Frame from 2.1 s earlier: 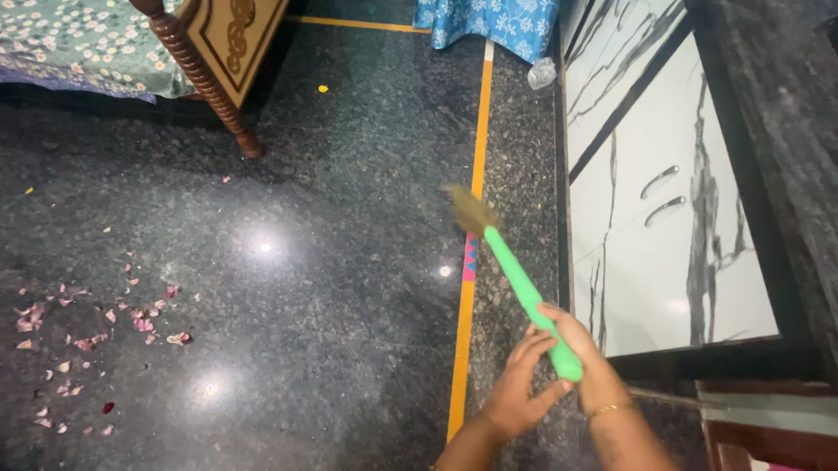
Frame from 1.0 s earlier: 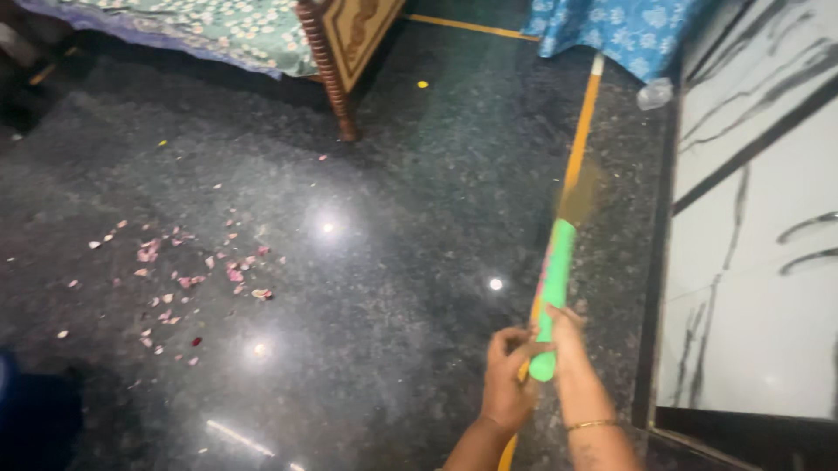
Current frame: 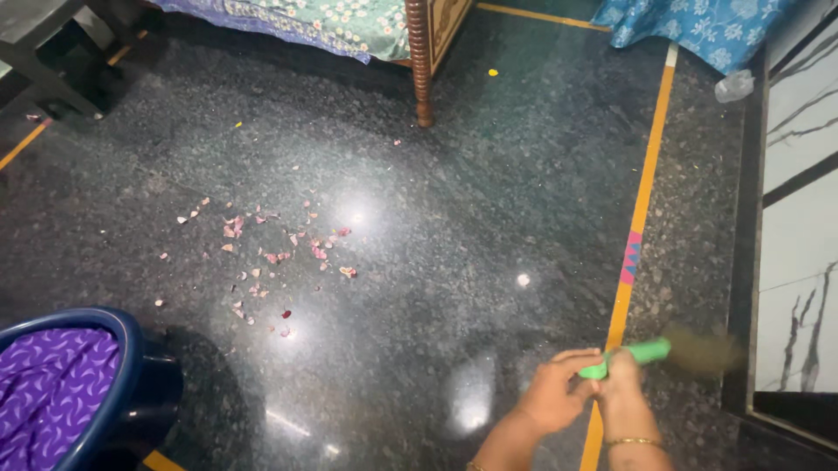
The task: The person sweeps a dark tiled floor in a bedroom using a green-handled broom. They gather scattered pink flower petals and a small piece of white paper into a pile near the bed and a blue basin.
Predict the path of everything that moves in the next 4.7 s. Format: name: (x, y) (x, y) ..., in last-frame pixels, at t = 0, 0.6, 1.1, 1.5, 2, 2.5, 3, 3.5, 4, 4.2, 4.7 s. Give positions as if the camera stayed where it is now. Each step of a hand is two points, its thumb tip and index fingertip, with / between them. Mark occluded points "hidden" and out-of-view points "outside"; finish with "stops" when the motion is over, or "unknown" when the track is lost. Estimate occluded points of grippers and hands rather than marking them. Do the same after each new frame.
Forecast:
green-handled broom: (655, 351) (354, 235) (525, 259) (615, 179) (708, 201) (820, 143) (661, 145) (692, 140) (627, 92) (726, 84) (727, 119)
left hand: (594, 385)/(599, 360) (452, 317)/(432, 290) (554, 306)/(560, 291) (705, 266)/(712, 264) (748, 247)/(747, 238) outside/(833, 203) (767, 203)/(772, 183) (732, 181)/(738, 173) (729, 130)/(741, 127) (772, 139)/(803, 117) (778, 149)/(808, 116)
right hand: (602, 338)/(596, 339) (425, 289)/(412, 271) (520, 282)/(516, 282) (635, 238)/(630, 241) (698, 223)/(692, 230) (790, 201)/(766, 213) (694, 180)/(680, 186) (674, 184)/(659, 196) (661, 138)/(649, 143) (726, 136)/(713, 141) (753, 141)/(742, 149)

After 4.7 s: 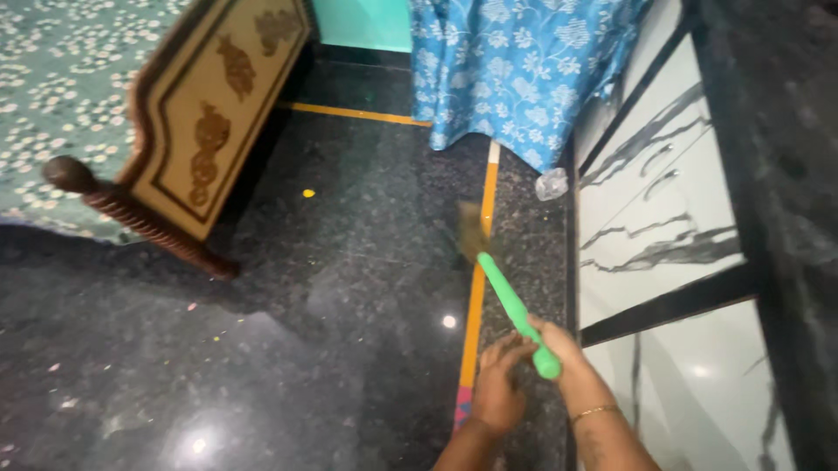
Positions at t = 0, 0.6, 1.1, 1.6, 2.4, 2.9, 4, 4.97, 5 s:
green-handled broom: (501, 288) (558, 258) (574, 276) (545, 274) (374, 351) outside outside (487, 111) (495, 106)
crumpled white wrapper: (551, 184) (522, 201) (384, 200) stops
left hand: (511, 388)/(533, 348) (568, 358)/(591, 313) (591, 364)/(601, 318) (567, 374)/(559, 332) (380, 436)/(379, 409) outside unknown
right hand: (529, 315)/(519, 325) (576, 277)/(567, 287) (571, 310)/(552, 321) (551, 319)/(530, 326) (399, 385)/(383, 397) (174, 424)/(158, 448) (132, 419)/(130, 431) (513, 140)/(492, 133) (523, 131)/(499, 133)

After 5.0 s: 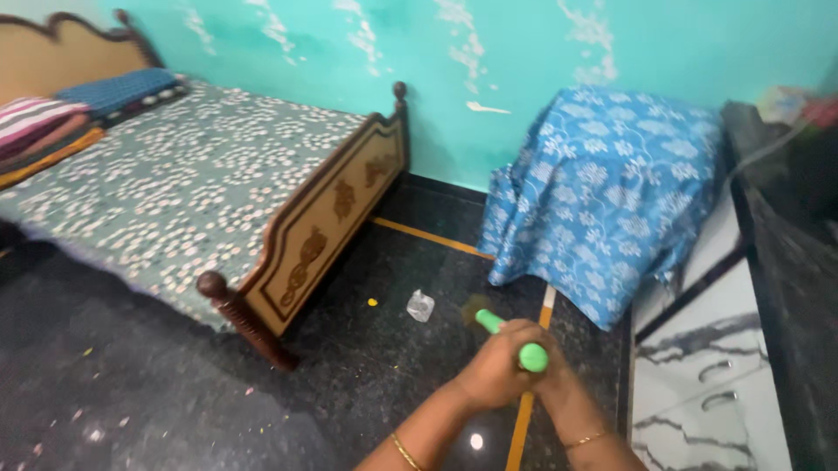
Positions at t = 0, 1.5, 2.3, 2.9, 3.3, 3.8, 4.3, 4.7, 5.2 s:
green-handled broom: (494, 323) (557, 372) (460, 360) (503, 351) (513, 350) (530, 344) (499, 341) (546, 331) (505, 343)
left hand: (542, 374)/(550, 352) (539, 420)/(533, 413) (430, 402)/(423, 397) (499, 404)/(489, 382) (484, 381)/(475, 373) (484, 411)/(476, 387) (461, 390)/(443, 385) (465, 400)/(450, 386) (490, 400)/(481, 381)
right hand: (517, 333)/(500, 326) (537, 386)/(541, 386) (430, 370)/(451, 358) (490, 360)/(495, 357) (486, 357)/(484, 360) (501, 367)/(505, 365) (465, 376)/(469, 377) (535, 351)/(535, 347) (499, 379)/(508, 369)

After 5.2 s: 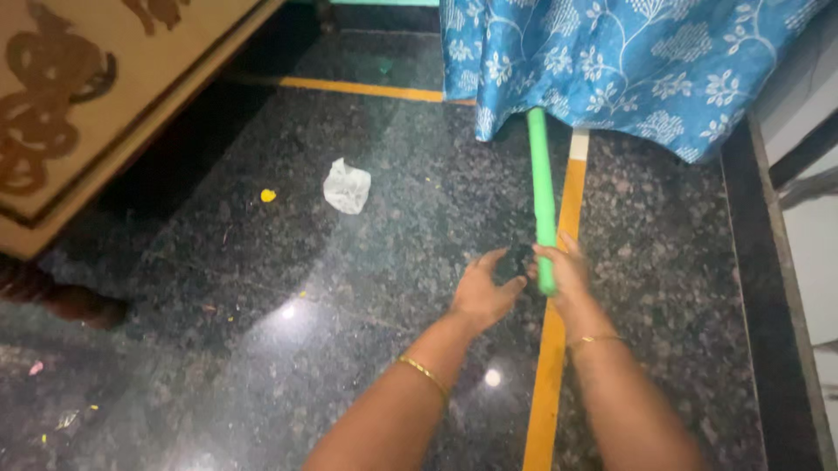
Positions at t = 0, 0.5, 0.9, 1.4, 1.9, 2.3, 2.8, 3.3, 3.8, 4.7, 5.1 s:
green-handled broom: (541, 177) (541, 193) (494, 241) (430, 244) (420, 284) (381, 209) (461, 212) (561, 186) (548, 180) (344, 134) (371, 32)
left hand: (523, 284)/(499, 250) (499, 287)/(481, 266) (434, 326)/(405, 325) (324, 374)/(308, 355) (288, 412)/(260, 420) (310, 383)/(300, 366) (436, 297)/(434, 296) (495, 267)/(475, 260) (490, 305)/(478, 296) (386, 216)/(356, 160) (420, 187)/(400, 81)
right hand: (533, 246)/(549, 229) (525, 262)/(533, 249) (380, 320)/(369, 330) (374, 304)/(353, 262) (336, 356)/(317, 348) (338, 292)/(324, 282) (442, 267)/(450, 245) (535, 216)/(516, 226) (552, 229)/(556, 230) (381, 183)/(367, 197) (398, 102)/(387, 111)

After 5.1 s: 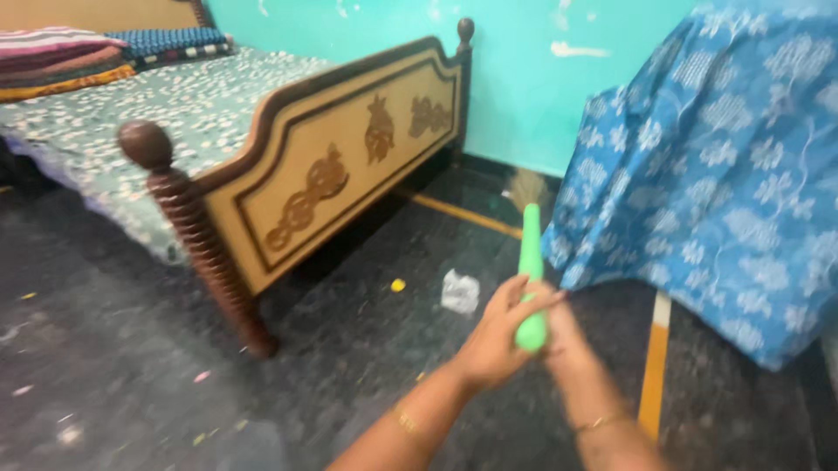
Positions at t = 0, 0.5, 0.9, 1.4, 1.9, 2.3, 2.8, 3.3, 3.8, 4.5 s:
green-handled broom: (530, 251) (541, 248) (533, 262) (504, 248) (501, 250) (516, 238) (428, 267) (472, 247) (368, 296) (441, 289)
left hand: (558, 356)/(557, 296) (531, 291)/(526, 279) (511, 311)/(503, 300) (463, 312)/(458, 296) (488, 314)/(489, 308) (497, 309)/(495, 298) (476, 306)/(458, 307) (476, 314)/(457, 306) (410, 315)/(398, 334) (404, 362)/(405, 371)
right hand: (528, 282)/(517, 285) (521, 266)/(510, 268) (498, 292)/(499, 298) (462, 281)/(469, 281) (483, 290)/(487, 295) (502, 274)/(494, 280) (450, 297)/(446, 300) (468, 299)/(467, 300) (404, 326)/(398, 333) (401, 362)/(404, 367)

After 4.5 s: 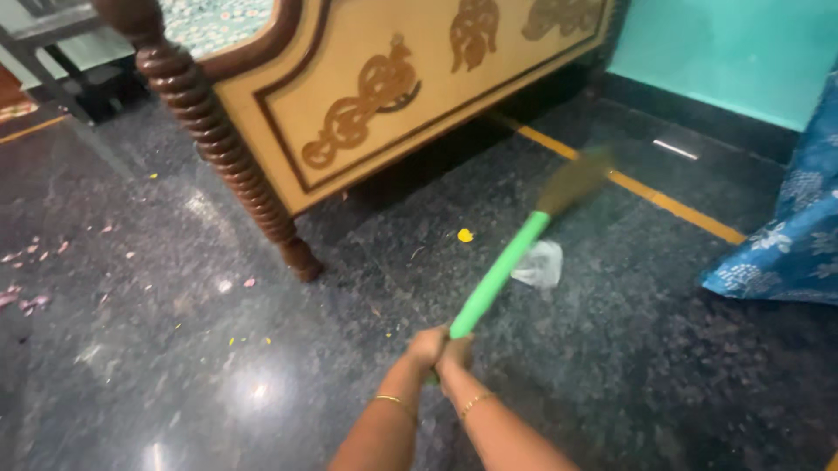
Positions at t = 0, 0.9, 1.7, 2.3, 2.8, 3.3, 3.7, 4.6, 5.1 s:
green-handled broom: (515, 253) (537, 266) (355, 214) (360, 275) (442, 283) (178, 334) (217, 321) (178, 324) outside
crumpled white wrapper: (540, 264) (540, 264) (540, 264) (540, 264) (540, 264) (318, 260) (51, 254) outside outside
small yellow petal: (465, 235) (465, 235) (465, 235) (465, 235) (465, 235) (243, 227) outside outside outside
left hand: (445, 327)/(447, 336) (456, 343)/(456, 335) (355, 298)/(334, 246) (336, 338)/(307, 336) (352, 307)/(326, 300) (99, 416)/(64, 444) (136, 438)/(84, 456) (35, 429)/outside outside
right hand: (444, 325)/(448, 330) (439, 329)/(431, 332) (343, 246)/(349, 262) (375, 255)/(380, 229) (440, 267)/(444, 251) (216, 306)/(225, 295) (255, 300)/(253, 281) (233, 291)/(231, 276) outside

